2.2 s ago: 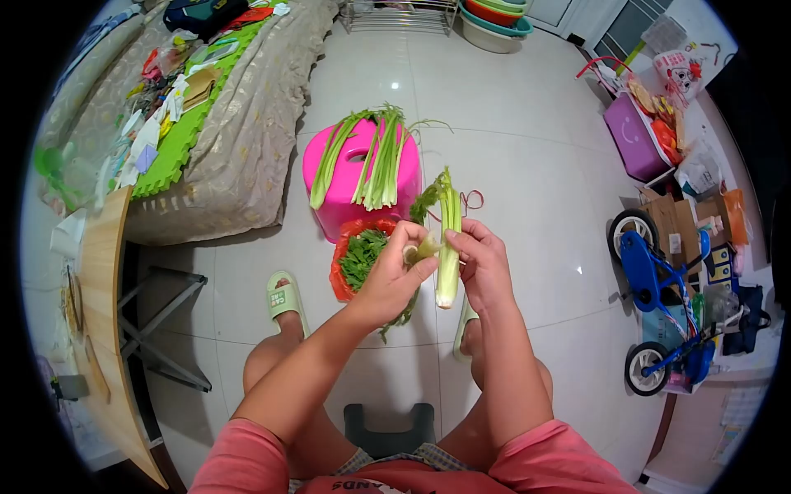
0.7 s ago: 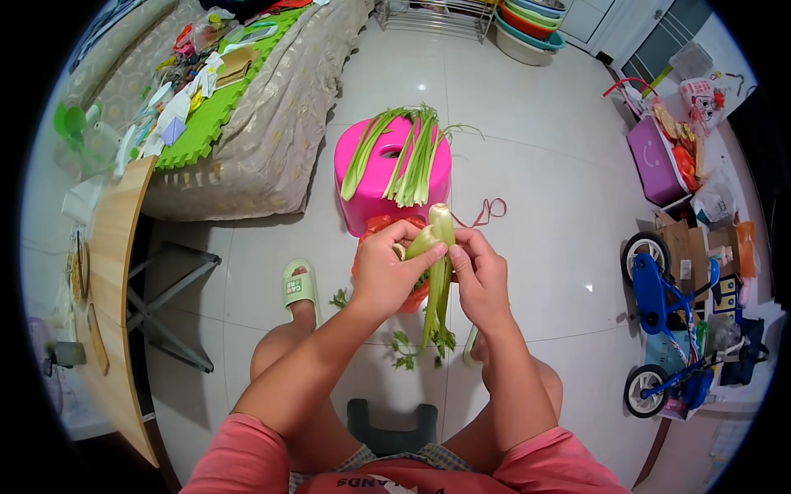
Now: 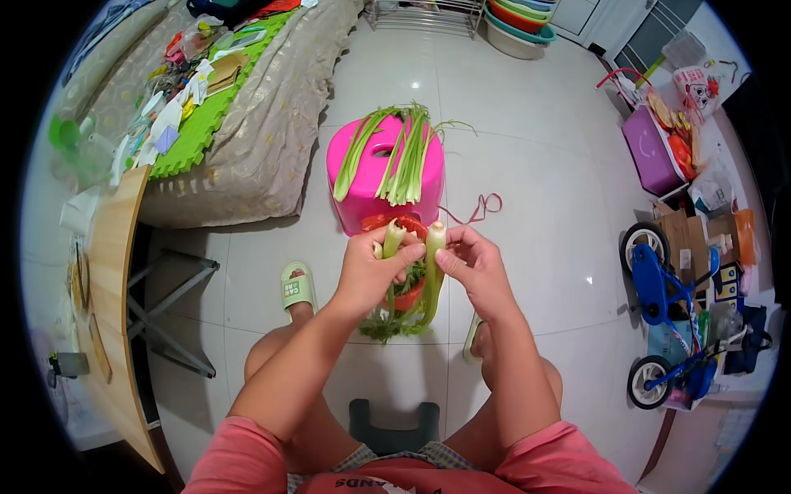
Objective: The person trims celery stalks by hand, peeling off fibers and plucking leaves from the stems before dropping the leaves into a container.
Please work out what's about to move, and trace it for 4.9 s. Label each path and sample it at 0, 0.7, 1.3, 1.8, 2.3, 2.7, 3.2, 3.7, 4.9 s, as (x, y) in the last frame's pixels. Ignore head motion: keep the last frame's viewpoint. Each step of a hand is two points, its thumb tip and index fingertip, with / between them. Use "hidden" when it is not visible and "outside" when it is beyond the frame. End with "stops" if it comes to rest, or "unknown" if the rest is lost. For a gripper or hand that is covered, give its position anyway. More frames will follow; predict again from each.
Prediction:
bunch of leafy celery stalks: (389, 266) (390, 266) (390, 268) (383, 270) (376, 284) (372, 277) (376, 280) (379, 276) (373, 280)
pale celery heart: (434, 272) (428, 288) (440, 294) (445, 297) (482, 275) (463, 278) (433, 282) (407, 272) (414, 280)
left hand: (422, 253)/(419, 249) (426, 258)/(418, 256) (427, 261)/(420, 260) (420, 268)/(416, 267) (403, 258)/(400, 269) (394, 230)/(398, 237) (419, 249)/(416, 240) (417, 248)/(417, 237) (416, 243)/(415, 243)
right hand: (439, 251)/(435, 240) (414, 275)/(435, 256) (421, 274)/(433, 265) (427, 276)/(433, 269) (470, 244)/(461, 244) (469, 231)/(449, 236) (434, 238)/(420, 246) (409, 267)/(409, 248) (432, 250)/(431, 238)

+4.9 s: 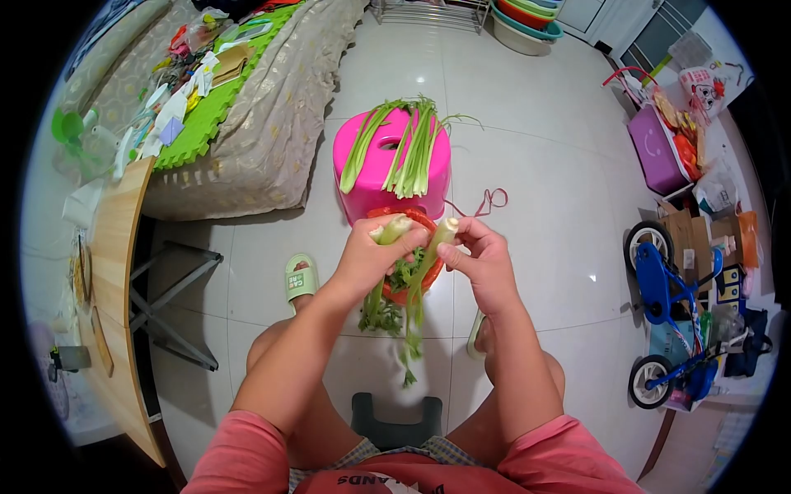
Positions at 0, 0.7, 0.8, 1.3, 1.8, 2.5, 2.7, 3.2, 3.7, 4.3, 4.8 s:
bunch of leafy celery stalks: (381, 272) (390, 260) (390, 260) (380, 272) (377, 273) (357, 276) (373, 271) (381, 271) (389, 280) (390, 280) (384, 272)
pale celery heart: (423, 272) (427, 272) (432, 272) (435, 274) (434, 280) (472, 283) (447, 270) (441, 280) (434, 260) (444, 266) (458, 254)
left hand: (426, 234)/(424, 235) (429, 260)/(424, 249) (428, 260)/(422, 251) (428, 243)/(423, 240) (430, 243)/(424, 242) (404, 260)/(399, 261) (418, 250)/(411, 247) (419, 250)/(421, 244) (435, 254)/(430, 245) (428, 257)/(426, 251) (425, 249)/(421, 243)
right hand: (442, 242)/(440, 230) (427, 247)/(432, 244) (428, 248)/(431, 244) (429, 252)/(434, 250) (424, 260)/(437, 257) (466, 256)/(464, 254) (450, 245)/(445, 241) (448, 239)/(431, 236) (441, 235)/(438, 224) (442, 245)/(440, 240) (446, 231)/(443, 233)

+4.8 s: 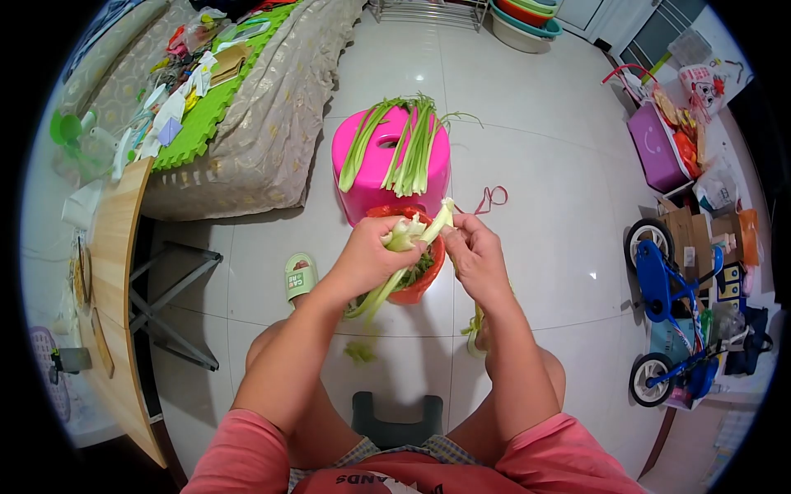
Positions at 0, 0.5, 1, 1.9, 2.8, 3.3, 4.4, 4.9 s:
bunch of leafy celery stalks: (383, 272) (326, 269) (368, 289) (367, 268) (370, 272) (367, 287) stops
pale celery heart: (457, 253) (492, 274) (469, 266) (443, 269) (446, 272) (445, 266) (429, 277) (443, 278)
left hand: (424, 248)/(420, 242) (365, 243)/(365, 242) (406, 275)/(413, 270) (402, 272)/(400, 263) (410, 265)/(406, 268) (401, 254)/(399, 261) (406, 253)/(406, 248) (398, 260)/(398, 252)
right hand: (446, 230)/(442, 232) (477, 251)/(466, 253) (447, 242)/(443, 246) (410, 273)/(424, 268) (414, 279)/(421, 274) (412, 272)/(421, 269) (399, 284)/(392, 273) (424, 248)/(415, 253)

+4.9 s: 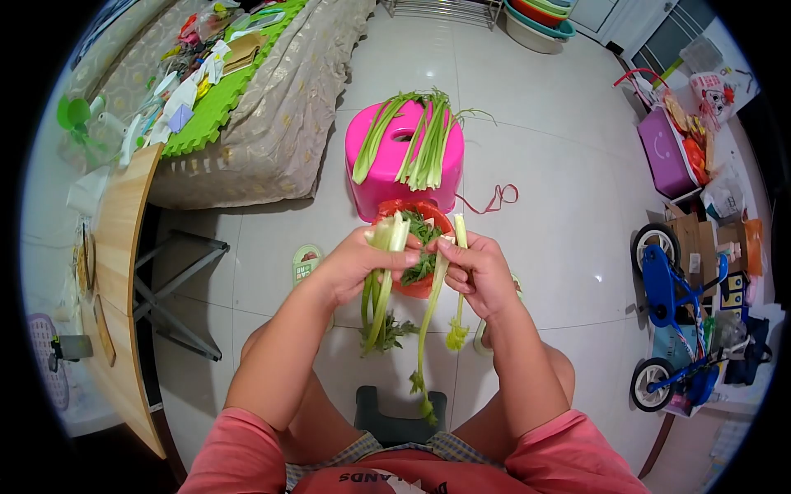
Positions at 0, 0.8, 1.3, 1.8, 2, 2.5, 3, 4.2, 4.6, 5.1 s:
bunch of leafy celery stalks: (383, 274) (343, 361) (325, 322) (385, 90) (383, 133) (375, 135) (375, 145) stops
pale celery heart: (461, 272) (390, 381) (364, 374) (409, 137) (398, 169) (394, 168) (423, 170) (446, 192) (483, 186) (494, 188)
left hand: (417, 252)/(417, 244) (408, 429)/(421, 407) (315, 403)/(292, 340) (349, 122)/(351, 128) (371, 161)/(349, 154) (366, 175)/(349, 174) (382, 165)/(388, 158) (423, 207)/(425, 188) (437, 216)/(439, 200) (434, 214)/(440, 197)
right hand: (443, 241)/(433, 246) (333, 297)/(301, 331) (300, 337)/(298, 301) (375, 85)/(385, 75) (380, 135)/(388, 130) (377, 134)/(393, 135) (446, 124)/(429, 128) (459, 206)/(465, 193) (461, 198)/(452, 192) (456, 201)/(452, 192)

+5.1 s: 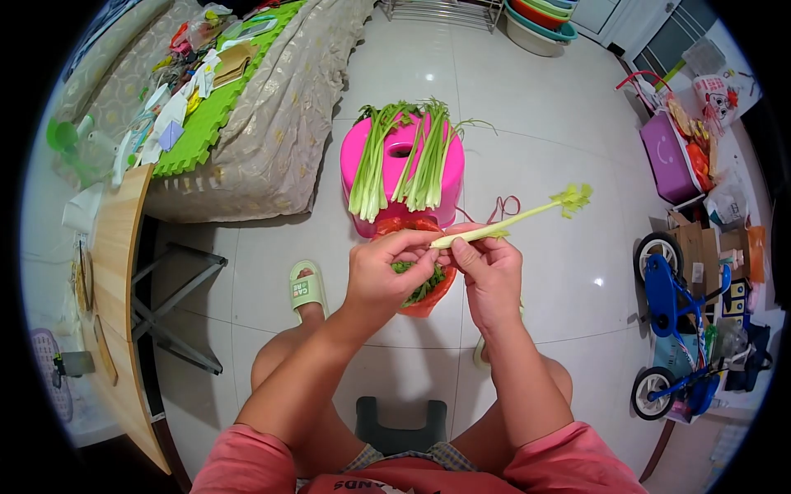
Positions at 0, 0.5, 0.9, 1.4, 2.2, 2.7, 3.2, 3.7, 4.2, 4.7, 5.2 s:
pale celery heart: (497, 226) (493, 222) (490, 225) (482, 220) (473, 216) (465, 217) (473, 210) (442, 209) (435, 218) (430, 225) (426, 224)
left hand: (432, 255)/(438, 236) (426, 254)/(429, 243) (422, 252)/(422, 245) (428, 256)/(428, 245) (424, 258)/(424, 248) (421, 249)/(418, 248) (403, 243)/(408, 237) (408, 246)/(406, 240) (403, 245)/(411, 237) (414, 243)/(412, 237) (410, 234)/(413, 235)
right hand: (456, 241)/(451, 229) (457, 235)/(452, 232) (452, 240)/(448, 233) (454, 235)/(451, 227) (449, 239)/(444, 221) (449, 241)/(437, 222) (449, 246)/(442, 223) (435, 252)/(436, 236) (424, 267)/(438, 254) (420, 276)/(432, 262) (421, 266)/(425, 258)

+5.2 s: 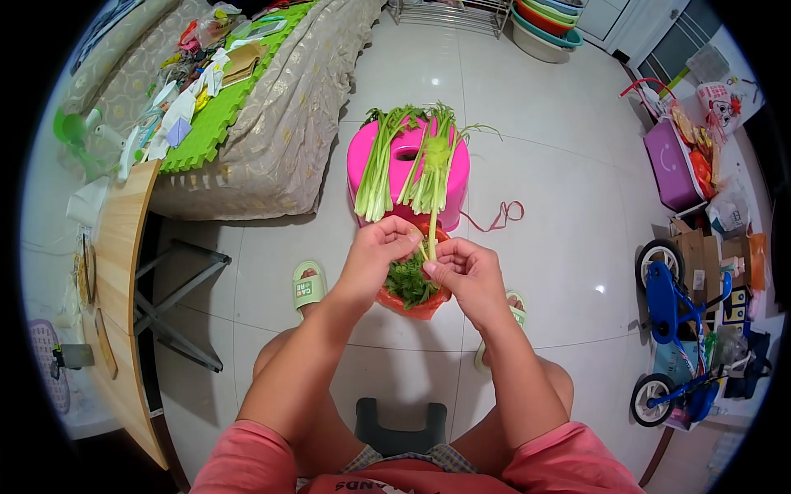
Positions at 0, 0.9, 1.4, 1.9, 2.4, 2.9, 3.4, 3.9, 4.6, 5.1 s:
pale celery heart: (433, 226) (427, 251) (431, 253) (441, 261) (442, 260) (437, 260) (448, 265) stops
left hand: (417, 235)/(419, 237) (420, 234)/(422, 227) (420, 237)/(420, 230) (425, 238)/(430, 223) (430, 245)/(432, 237) (416, 241)/(415, 231) (413, 245)/(414, 235) (432, 251)/(430, 237) (432, 254)/(428, 241) (427, 249)/(425, 240)
right hand: (427, 267)/(430, 259) (425, 265)/(420, 260) (434, 252)/(435, 253) (437, 252)/(437, 243) (445, 245)/(444, 243) (439, 248)/(439, 245) (456, 239)/(448, 240) (442, 249)/(438, 250) stops

